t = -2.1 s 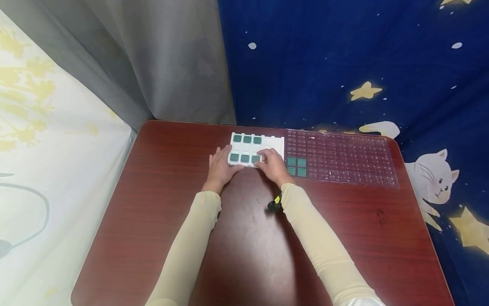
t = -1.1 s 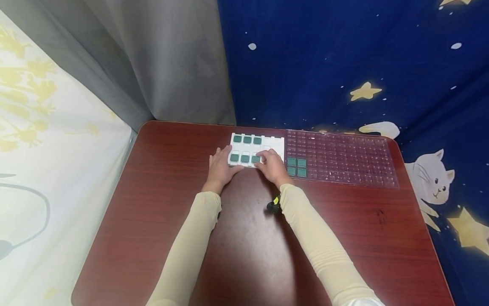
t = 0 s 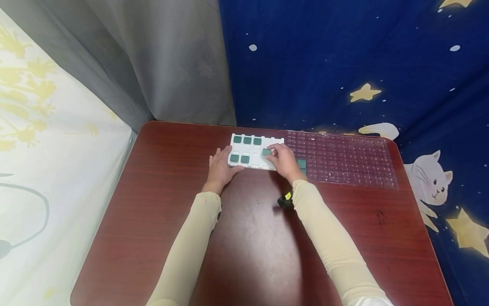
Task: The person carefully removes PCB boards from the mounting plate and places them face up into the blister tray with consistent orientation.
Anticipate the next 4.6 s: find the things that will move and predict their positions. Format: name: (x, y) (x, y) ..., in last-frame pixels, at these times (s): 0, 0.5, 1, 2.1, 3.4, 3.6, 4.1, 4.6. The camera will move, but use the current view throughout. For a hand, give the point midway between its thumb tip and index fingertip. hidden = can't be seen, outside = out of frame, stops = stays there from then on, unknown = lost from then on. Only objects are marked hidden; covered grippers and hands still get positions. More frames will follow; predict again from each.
small green square PCB: (267, 152) (283, 147) (293, 148) (291, 151) stops
right hand: (262, 153) (280, 147) (289, 148) (288, 151) stops

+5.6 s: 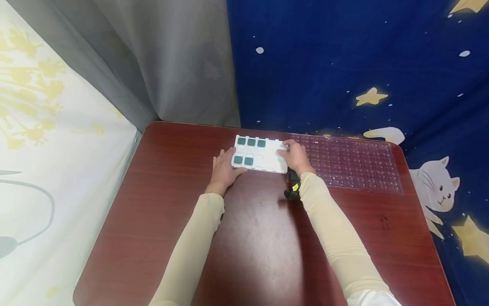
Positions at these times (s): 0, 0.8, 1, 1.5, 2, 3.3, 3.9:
right hand: (277, 147) (263, 144) (262, 144) (261, 143) stops

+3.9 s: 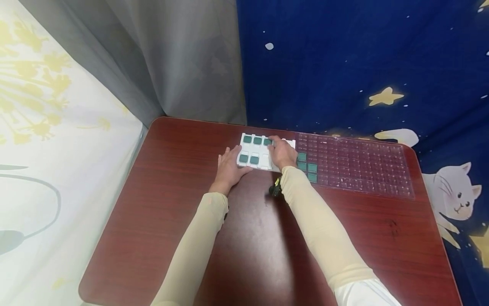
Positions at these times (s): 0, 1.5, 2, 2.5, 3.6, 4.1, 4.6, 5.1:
small green square PCB: (267, 142) (272, 142) (288, 143) (301, 148) (313, 156) stops
right hand: (265, 140) (270, 140) (286, 142) (299, 147) (311, 154) stops

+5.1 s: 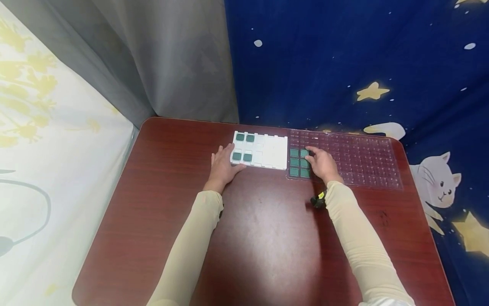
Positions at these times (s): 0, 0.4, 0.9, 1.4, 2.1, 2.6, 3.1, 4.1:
right hand: (303, 151) (303, 151) (301, 150) (284, 146) (258, 151) (247, 154) (244, 157) (243, 157)

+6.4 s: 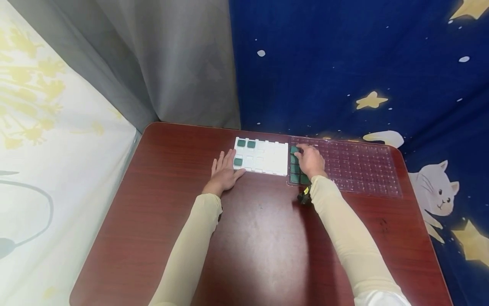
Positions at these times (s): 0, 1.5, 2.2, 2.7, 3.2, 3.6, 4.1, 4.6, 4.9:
right hand: (293, 148) (292, 148) (292, 149) (292, 147) (276, 143) (262, 142) (253, 143) (249, 144) (248, 143)

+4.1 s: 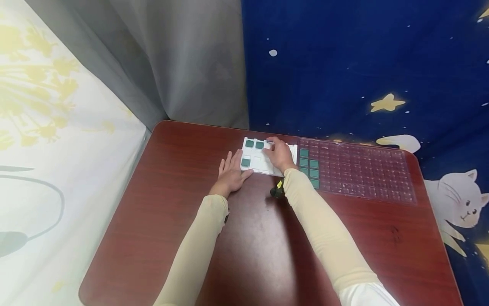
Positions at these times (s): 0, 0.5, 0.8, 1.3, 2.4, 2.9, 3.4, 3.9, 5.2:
small green square PCB: (259, 144) (259, 144) (260, 145) (260, 144) (260, 146) (264, 146) (277, 146) (290, 147) (315, 153)
right hand: (261, 144) (257, 145) (256, 144) (257, 144) (257, 145) (261, 145) (273, 146) (287, 146) (312, 152)

